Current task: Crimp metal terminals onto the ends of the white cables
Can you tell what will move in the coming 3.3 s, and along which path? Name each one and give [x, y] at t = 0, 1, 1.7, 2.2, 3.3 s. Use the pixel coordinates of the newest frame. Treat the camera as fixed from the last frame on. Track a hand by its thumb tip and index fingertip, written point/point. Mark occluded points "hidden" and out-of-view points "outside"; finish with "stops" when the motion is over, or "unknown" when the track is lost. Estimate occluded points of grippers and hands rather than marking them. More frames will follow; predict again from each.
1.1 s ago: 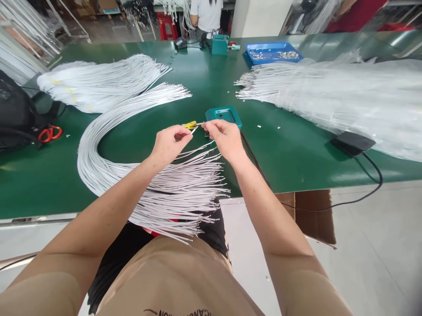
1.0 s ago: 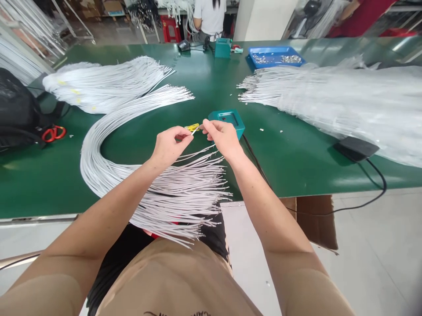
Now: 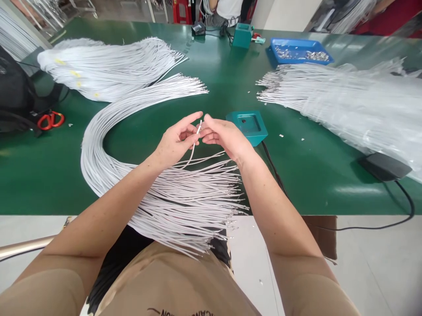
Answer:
left hand: [203, 137]/[204, 115] [198, 131]/[199, 121] [198, 137]/[199, 126] [196, 136]/[196, 126] [184, 179]/[189, 164]
right hand: [201, 114]/[201, 130] [212, 128]/[211, 129] [213, 130]/[211, 128] [224, 118]/[228, 110] [258, 176]/[251, 176]

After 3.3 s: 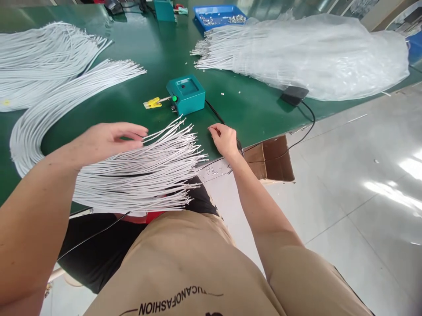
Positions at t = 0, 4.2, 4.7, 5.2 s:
U-shaped bundle of white cables: [25, 149] outside outside outside
right hand: [211, 128]/[207, 131] [172, 155]/[162, 143] [165, 142]/[156, 138] [141, 142]/[130, 134]

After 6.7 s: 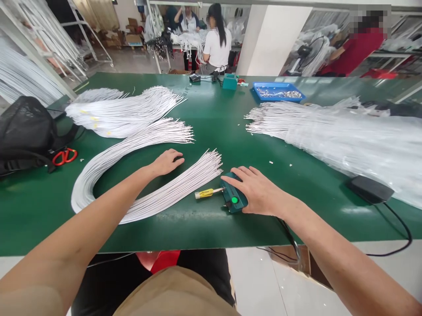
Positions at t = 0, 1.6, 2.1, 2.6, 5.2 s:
U-shaped bundle of white cables: [83, 193] [84, 205] [85, 206] [61, 190] [79, 183]
teal box machine with yellow clamp: [235, 193] [241, 181] stops
left hand: [184, 158]/[182, 157] [146, 193]/[143, 195] [163, 215]/[154, 189] [153, 186]/[148, 182] unknown

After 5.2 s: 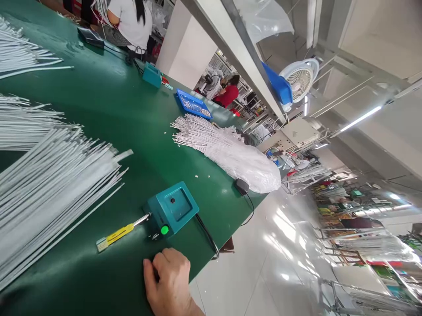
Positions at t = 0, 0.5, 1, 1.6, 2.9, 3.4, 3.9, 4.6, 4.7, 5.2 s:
teal box machine with yellow clamp: [173, 209] [173, 209] [173, 209] [167, 205] [170, 192] stops
small bunch of white cables: hidden hidden hidden [1, 287] [29, 240] [42, 229] [53, 219] [28, 233] [32, 232] [41, 231]
single white cable: hidden hidden hidden hidden [40, 287] [54, 290] [68, 294] [30, 305] [32, 307] [41, 311]
right hand: [151, 259]/[157, 276] [150, 260]/[157, 277] [149, 253]/[154, 271] [162, 228]/[159, 209] [86, 183]/[93, 191] unknown

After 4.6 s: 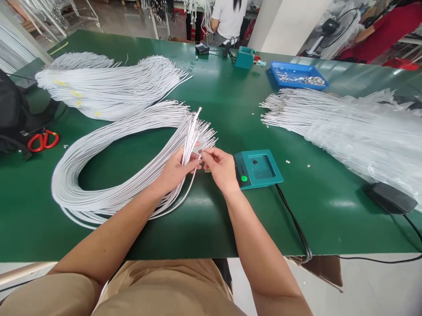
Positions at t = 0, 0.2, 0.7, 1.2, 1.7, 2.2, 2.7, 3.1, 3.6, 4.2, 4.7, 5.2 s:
small bunch of white cables: [183, 167] [183, 167] [185, 170] [190, 172] [191, 173] [186, 171] [195, 186] [193, 183] [188, 177] stops
single white cable: [183, 198] [184, 201] [185, 207] [185, 212] [185, 215] [180, 217] [171, 238] [177, 249] stops
left hand: [203, 160]/[200, 145] [202, 162]/[202, 147] [204, 168]/[204, 155] [205, 176]/[204, 164] [206, 179]/[205, 167] [203, 176]/[199, 170] [215, 186]/[217, 185] [212, 184]/[210, 182] [212, 177]/[203, 175] [207, 178]/[206, 175] [207, 176]/[204, 175] [208, 175]/[210, 166]
right hand: [202, 151]/[201, 156] [205, 153]/[202, 160] [219, 163]/[216, 165] [224, 167]/[219, 169] [234, 160]/[241, 146] unknown

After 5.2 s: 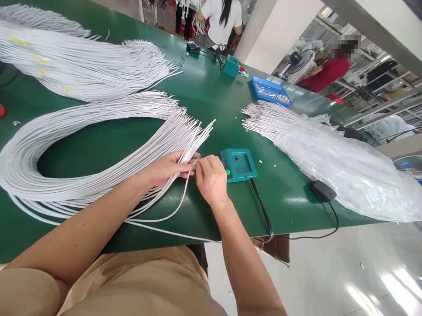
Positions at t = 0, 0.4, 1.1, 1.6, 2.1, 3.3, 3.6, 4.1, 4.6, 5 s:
single white cable: [175, 211] [173, 210] [175, 209] [172, 211] [148, 229] [180, 230] stops
left hand: [198, 166]/[199, 158] [194, 166]/[193, 157] [194, 169]/[191, 164] [192, 165]/[191, 154] [197, 163]/[195, 162] [197, 170]/[189, 166] [196, 167]/[190, 165] [199, 168]/[201, 159] [194, 168]/[193, 157] [193, 166]/[192, 157]
right hand: [200, 162]/[195, 169] [207, 164]/[206, 165] [220, 154]/[225, 143] [206, 162]/[207, 152] [158, 238]/[167, 240] [203, 153]/[200, 164] [206, 159]/[200, 165] [200, 164]/[195, 170] [208, 165]/[205, 160] [208, 162]/[204, 163]

